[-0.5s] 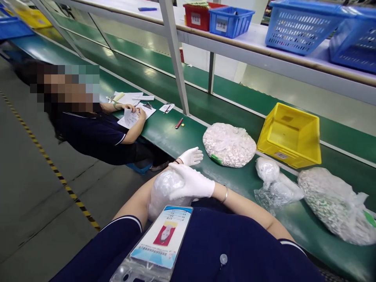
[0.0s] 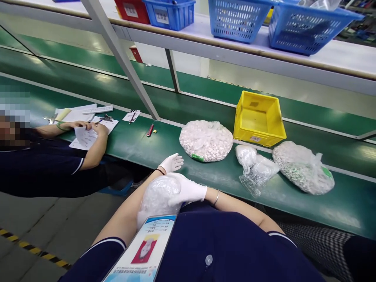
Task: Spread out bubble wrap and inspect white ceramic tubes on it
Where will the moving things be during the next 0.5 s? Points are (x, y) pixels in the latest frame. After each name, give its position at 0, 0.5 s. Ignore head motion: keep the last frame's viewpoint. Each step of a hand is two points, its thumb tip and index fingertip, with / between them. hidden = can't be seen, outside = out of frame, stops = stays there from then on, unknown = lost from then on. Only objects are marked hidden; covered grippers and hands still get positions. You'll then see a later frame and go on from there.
larger white plastic-wrapped bundle: (160, 197) (201, 176)
left hand: (177, 154)/(182, 158) (185, 159)/(187, 167)
right hand: (165, 203)/(163, 179) (212, 166)/(216, 162)

